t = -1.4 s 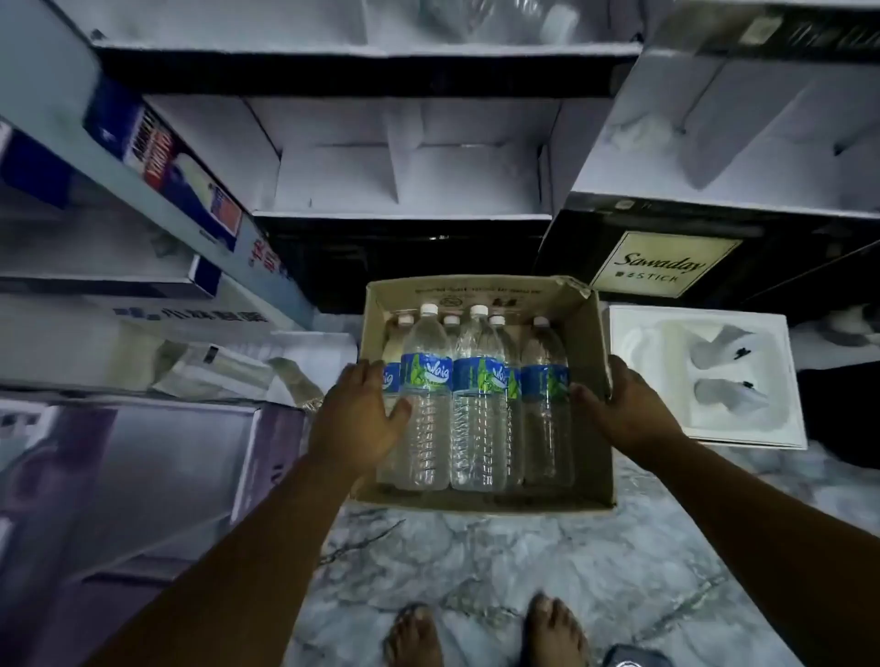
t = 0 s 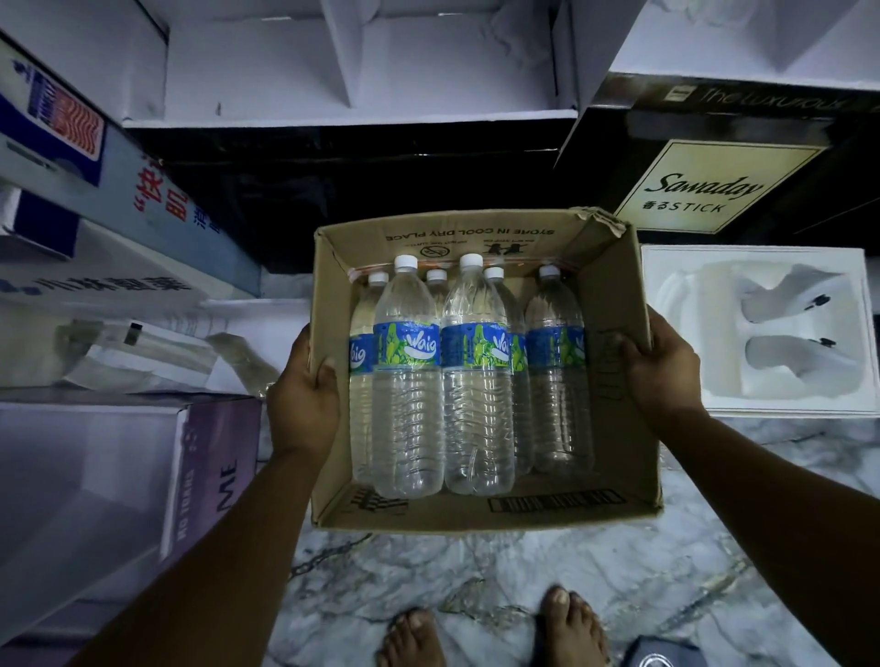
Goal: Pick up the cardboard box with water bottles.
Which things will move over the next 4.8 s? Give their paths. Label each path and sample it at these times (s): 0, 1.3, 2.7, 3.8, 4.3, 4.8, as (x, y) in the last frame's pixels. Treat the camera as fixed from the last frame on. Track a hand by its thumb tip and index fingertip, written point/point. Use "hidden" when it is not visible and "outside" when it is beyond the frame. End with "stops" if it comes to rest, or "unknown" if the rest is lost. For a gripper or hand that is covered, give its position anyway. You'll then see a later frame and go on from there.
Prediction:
open cardboard box: (484, 371) (489, 373) (503, 484) hidden hidden hidden
clear water bottle with blue label: (407, 378) (405, 381) (366, 489) hidden hidden hidden
clear water bottle with blue label: (476, 377) (474, 378) (493, 479) hidden hidden hidden
left hand: (327, 358)/(314, 320) (325, 359)/(316, 328) (198, 477)/(206, 475) unknown
right hand: (619, 334)/(625, 304) (617, 335)/(619, 323) (783, 410)/(763, 383) unknown

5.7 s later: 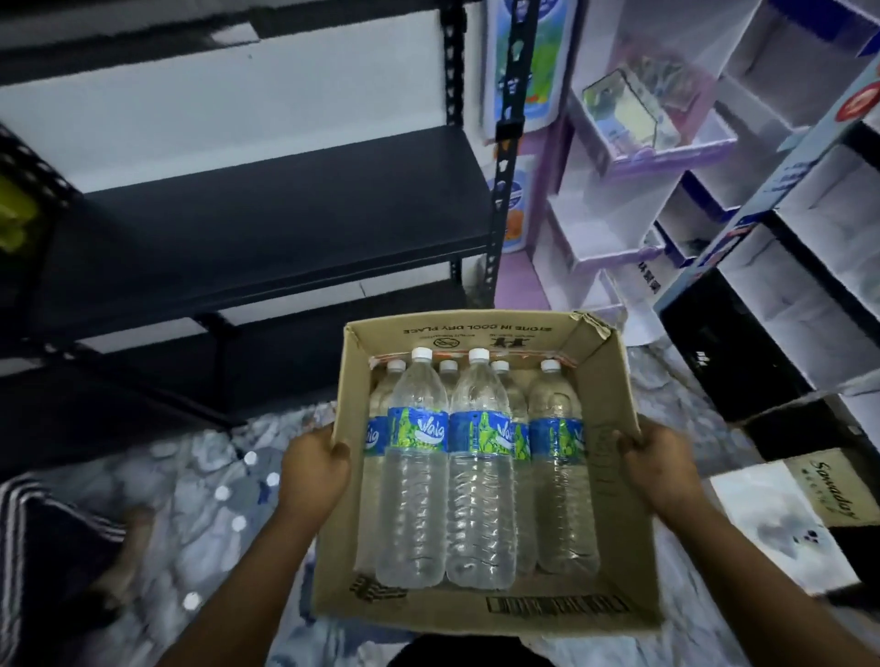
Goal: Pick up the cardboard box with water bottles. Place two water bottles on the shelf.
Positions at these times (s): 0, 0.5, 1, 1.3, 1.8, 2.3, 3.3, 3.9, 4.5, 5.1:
open cardboard box: (487, 470) (425, 465) (403, 454) (400, 450) (395, 439) (395, 429) stops
clear water bottle with blue label: (415, 468) (373, 479) (363, 462) (365, 458) (365, 448) (366, 441) stops
clear water bottle with blue label: (481, 469) (423, 466) (400, 453) (399, 449) (395, 441) (395, 434) stops
left hand: (334, 444)/(337, 454) (304, 481)/(308, 485) (311, 463)/(315, 468) (319, 459)/(323, 465) (325, 446)/(330, 447) (326, 436)/(328, 436) (338, 442)/(333, 435) (356, 441)/(346, 430) (367, 433)/(356, 420) (367, 431)/(352, 416)
right hand: (622, 434)/(618, 433) (515, 412)/(511, 410) (468, 412)/(465, 411) (458, 413)/(455, 412) (448, 410)/(446, 410) (446, 401)/(446, 402) (438, 410)/(438, 411) (399, 427)/(407, 410) (384, 430)/(398, 409) (382, 427)/(404, 401)

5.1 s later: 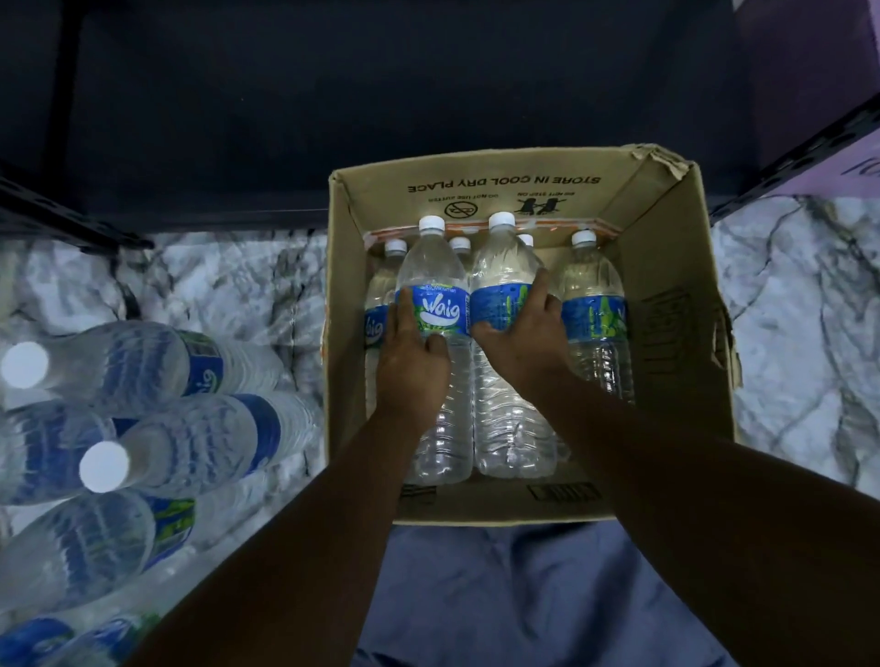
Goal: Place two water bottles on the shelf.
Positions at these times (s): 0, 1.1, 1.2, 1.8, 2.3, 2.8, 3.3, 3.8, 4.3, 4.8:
clear water bottle with blue label: (436, 351) (432, 352) (433, 353) (437, 353) (434, 348) (439, 345) (436, 320) hidden hidden hidden
clear water bottle with blue label: (509, 347) (510, 345) (510, 348) (514, 351) (516, 347) (529, 344) (669, 274) hidden hidden hidden
left hand: (433, 330)/(398, 282) (462, 299)/(399, 267) (461, 300)/(406, 267) (463, 311)/(409, 263) (450, 314)/(402, 245) (466, 319)/(399, 226) (477, 292)/(322, 100) unknown
right hand: (475, 325)/(540, 268) (471, 303)/(523, 256) (472, 305)/(521, 256) (485, 314)/(535, 248) (477, 302)/(542, 222) (489, 303)/(550, 223) (544, 243)/(705, 34) unknown

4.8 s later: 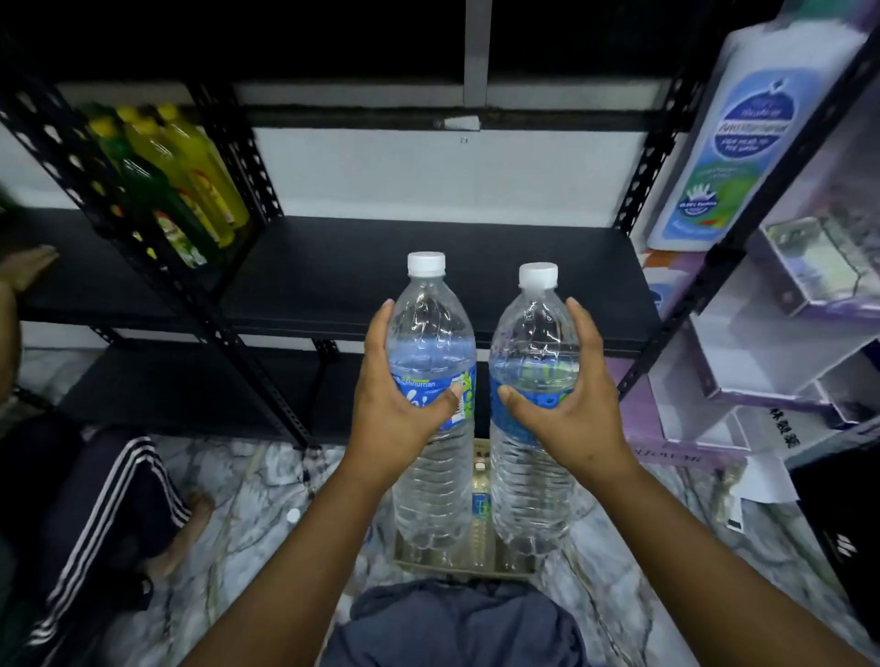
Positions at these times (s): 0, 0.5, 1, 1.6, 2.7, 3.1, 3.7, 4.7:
clear water bottle with blue label: (432, 404) (438, 299) (345, 36) outside outside outside outside outside
clear water bottle with blue label: (533, 410) (603, 316) (576, 48) outside outside outside outside outside
left hand: (457, 392)/(394, 301) (474, 276)/(375, 102) outside unknown
right hand: (500, 388)/(568, 296) (551, 276)/(667, 114) outside unknown

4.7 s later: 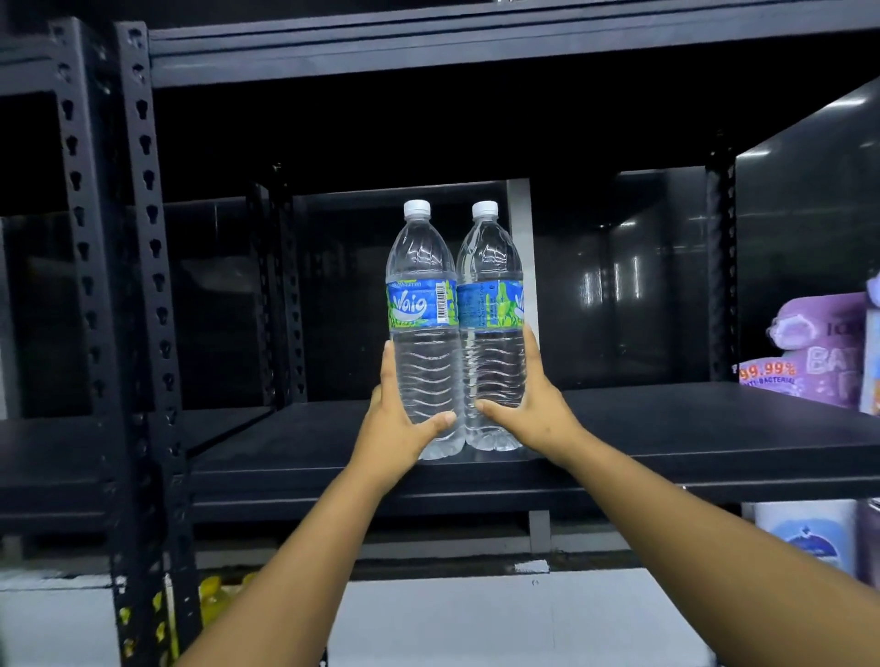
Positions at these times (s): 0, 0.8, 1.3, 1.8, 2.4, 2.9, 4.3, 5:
left hand: (456, 416)/(389, 336) (448, 410)/(397, 339) (452, 404)/(408, 333) (456, 394)/(413, 332) (452, 388)/(417, 332) (453, 386)/(418, 330) (441, 360)/(418, 334) (442, 360)/(421, 336)
right hand: (472, 406)/(524, 320) (476, 404)/(523, 320) (476, 399)/(519, 320) (475, 390)/(514, 321) (470, 381)/(505, 320) (469, 379)/(503, 320) (475, 357)/(494, 319) (481, 352)/(498, 316)

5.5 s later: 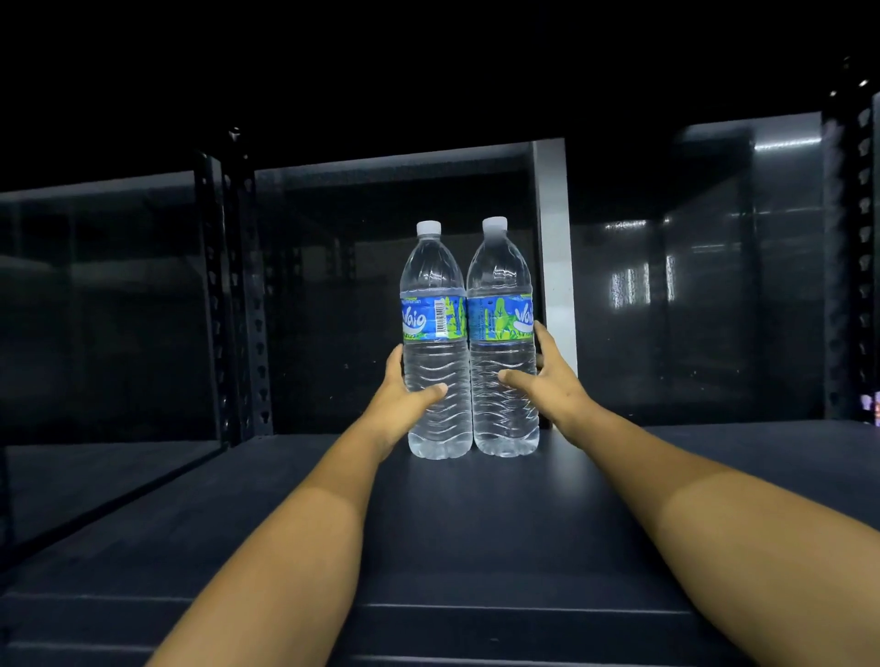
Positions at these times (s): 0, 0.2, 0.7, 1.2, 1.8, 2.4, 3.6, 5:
left hand: (445, 388)/(412, 344) (442, 388)/(411, 348) (438, 385)/(413, 352) (437, 390)/(412, 357) (444, 395)/(415, 364) (445, 395)/(416, 363) (448, 435)/(423, 386) outside
right hand: (499, 376)/(518, 318) (494, 377)/(523, 317) (499, 376)/(524, 316) (493, 382)/(523, 317) (496, 379)/(525, 317) (496, 382)/(523, 324) (493, 433)/(518, 384) outside

